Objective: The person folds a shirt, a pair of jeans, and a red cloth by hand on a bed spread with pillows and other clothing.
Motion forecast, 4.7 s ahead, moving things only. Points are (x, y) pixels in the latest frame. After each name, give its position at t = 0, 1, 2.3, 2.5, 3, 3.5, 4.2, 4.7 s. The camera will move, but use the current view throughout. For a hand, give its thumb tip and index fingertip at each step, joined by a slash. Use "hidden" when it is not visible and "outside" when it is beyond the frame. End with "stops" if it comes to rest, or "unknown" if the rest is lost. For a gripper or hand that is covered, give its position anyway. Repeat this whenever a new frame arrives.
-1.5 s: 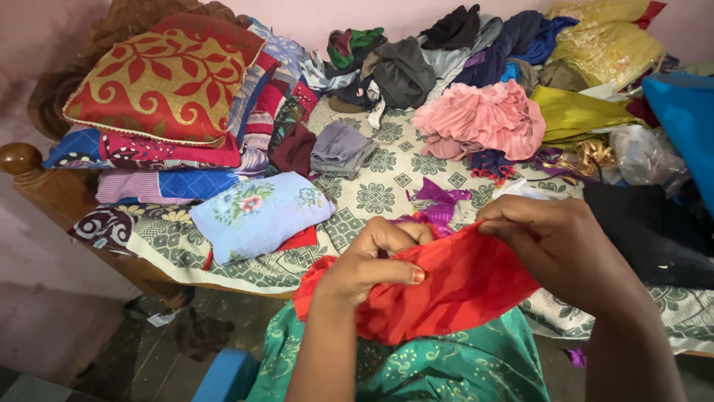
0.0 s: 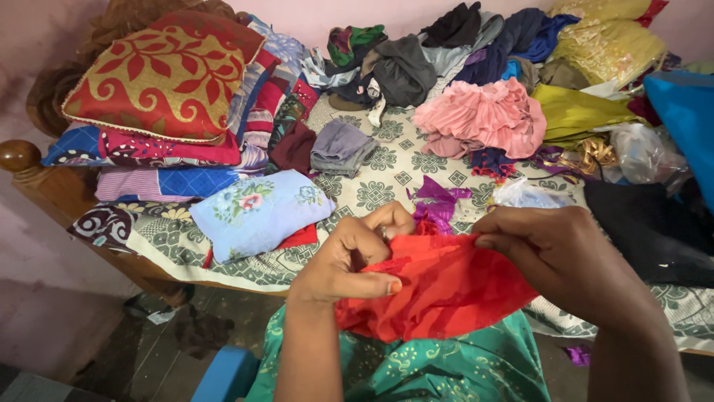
red cloth: (441, 285) (425, 266) (432, 273) (427, 270) (435, 271) (448, 278) (433, 271) (427, 295)
left hand: (391, 293)/(354, 277) (389, 216)/(350, 235) (427, 251)/(389, 252) (410, 232)/(386, 237) (411, 269)/(372, 263) (419, 286)/(378, 277) (399, 216)/(368, 242) (437, 235)/(400, 254)
right hand: (488, 240)/(475, 229) (483, 211)/(485, 202) (481, 213)/(481, 223) (479, 221)/(479, 224) (492, 219)/(490, 220) (501, 217)/(493, 214) (501, 224)/(492, 216) (439, 259)/(432, 243)

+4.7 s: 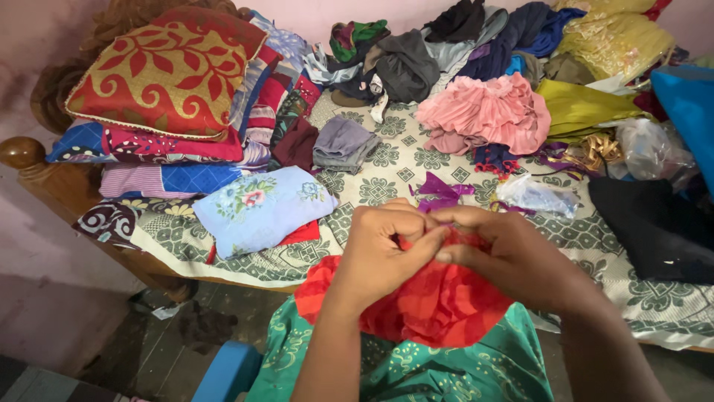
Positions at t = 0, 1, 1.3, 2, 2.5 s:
red cloth: (430, 293) (432, 257) (434, 247) (441, 228) (471, 250)
left hand: (440, 233)/(402, 251) (371, 223)/(363, 215) (348, 214)/(344, 199) (310, 196)/(305, 188) (321, 178)/(314, 171)
right hand: (442, 256)/(435, 240) (503, 199)/(505, 201) (525, 186)/(525, 185) (593, 144)/(596, 144) (568, 155)/(571, 161)

